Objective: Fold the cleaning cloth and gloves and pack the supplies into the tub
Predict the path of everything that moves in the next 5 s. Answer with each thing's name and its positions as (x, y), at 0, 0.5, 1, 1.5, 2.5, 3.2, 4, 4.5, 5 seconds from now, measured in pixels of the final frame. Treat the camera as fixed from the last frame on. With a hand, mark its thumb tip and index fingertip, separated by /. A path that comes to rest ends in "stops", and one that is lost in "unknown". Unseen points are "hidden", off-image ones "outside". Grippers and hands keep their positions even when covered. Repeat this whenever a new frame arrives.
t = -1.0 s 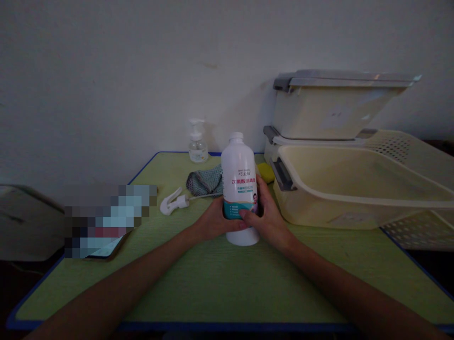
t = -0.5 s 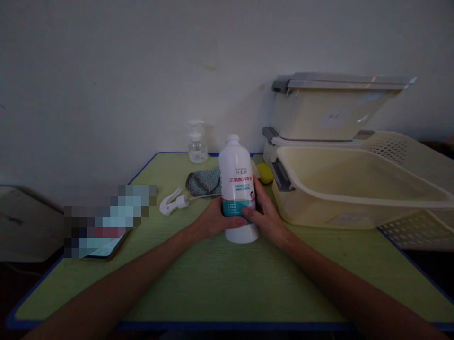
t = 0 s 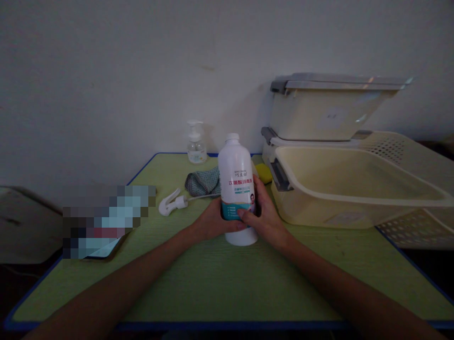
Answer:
white disinfectant bottle: (237, 190) (236, 189) (236, 189) (237, 189) (238, 190) (238, 189) (231, 187) (224, 188) (240, 152)
right hand: (237, 209)/(244, 171) (240, 211)/(240, 170) (237, 210)/(241, 169) (240, 210)/(242, 169) (240, 210)/(243, 168) (240, 211)/(244, 169) (229, 216)/(239, 168) (227, 216)/(237, 176) (279, 198)/(270, 129)

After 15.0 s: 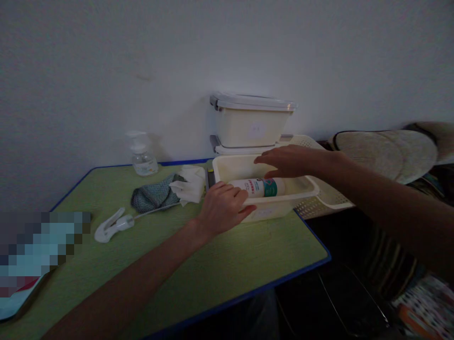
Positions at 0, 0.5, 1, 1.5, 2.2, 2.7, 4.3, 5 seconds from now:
grey-green cleaning cloth: (155, 195) (155, 195) (155, 195) (156, 192) (158, 183) (167, 225) (147, 250) (151, 233)
left hand: (255, 203)/(241, 201) (259, 200)/(250, 192) (191, 182)/(189, 171) (169, 204)/(173, 183) (150, 195)/(154, 185) (160, 208)/(163, 206) unknown
right hand: (267, 175)/(256, 163) (273, 179)/(263, 170) (233, 204)/(231, 207) (185, 214)/(175, 207) (189, 219)/(183, 216) unknown

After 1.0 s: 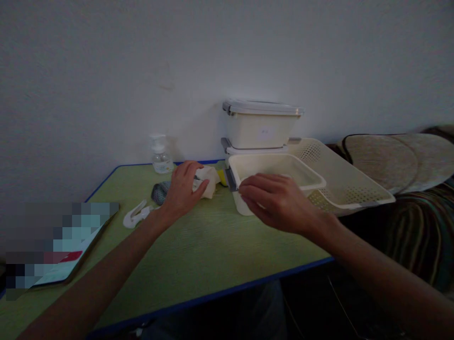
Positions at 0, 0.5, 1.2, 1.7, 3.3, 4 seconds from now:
grey-green cleaning cloth: (162, 193) (172, 189) (176, 180) (184, 216) (168, 235) (172, 221)
left hand: (206, 178)/(204, 168) (184, 199)/(187, 181) (169, 190)/(172, 181) (178, 201)/(180, 200) unknown
right hand: (245, 195)/(243, 198) (199, 207)/(190, 201) (202, 212)/(197, 210) unknown

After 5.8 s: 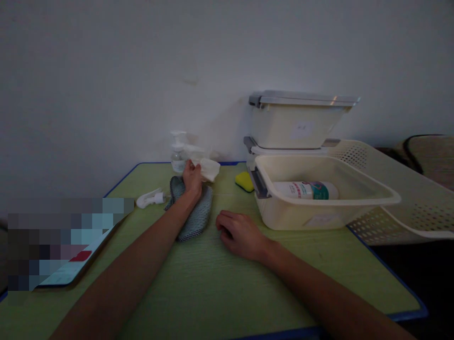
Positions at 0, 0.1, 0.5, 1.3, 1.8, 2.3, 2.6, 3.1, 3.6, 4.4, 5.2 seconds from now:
white rubber gloves: hidden (203, 164) (213, 174) stops
yellow and green sponge: (245, 181) (245, 181) (245, 181) (235, 174) (212, 204) (210, 204) (212, 202) (211, 202) (216, 198) stops
right hand: (225, 231)/(220, 233) (225, 231)/(219, 233) (223, 231)/(219, 233) (224, 229)/(220, 231) (218, 222)/(219, 211) (218, 217)/(218, 206) (218, 214)/(217, 203) (218, 213)/(220, 205) (223, 208)/(220, 202) (222, 208)/(220, 198) (222, 208)/(222, 199)

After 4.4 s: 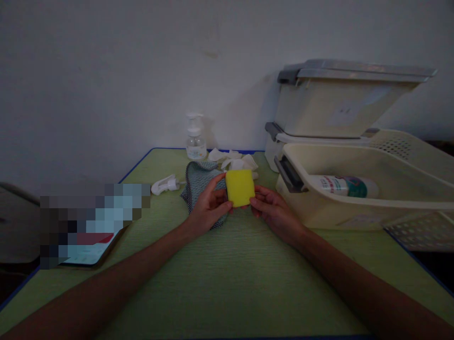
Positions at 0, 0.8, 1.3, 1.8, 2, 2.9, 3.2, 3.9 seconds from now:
yellow and green sponge: (240, 187) (240, 187) (241, 186) (242, 185) (242, 186) (240, 186) (238, 188) (232, 197)
left hand: (236, 203)/(230, 172) (234, 207)/(228, 173) (234, 208)/(227, 173) (240, 212)/(226, 172) (242, 219)/(225, 173) (237, 213)/(230, 172) (234, 200)/(231, 183) (236, 199)/(227, 188)
right hand: (247, 200)/(242, 189) (248, 200)/(244, 190) (248, 199)/(245, 189) (249, 199)/(247, 189) (250, 199)/(247, 188) (248, 200)/(250, 190) (247, 202)/(257, 198) (246, 203)/(247, 203)

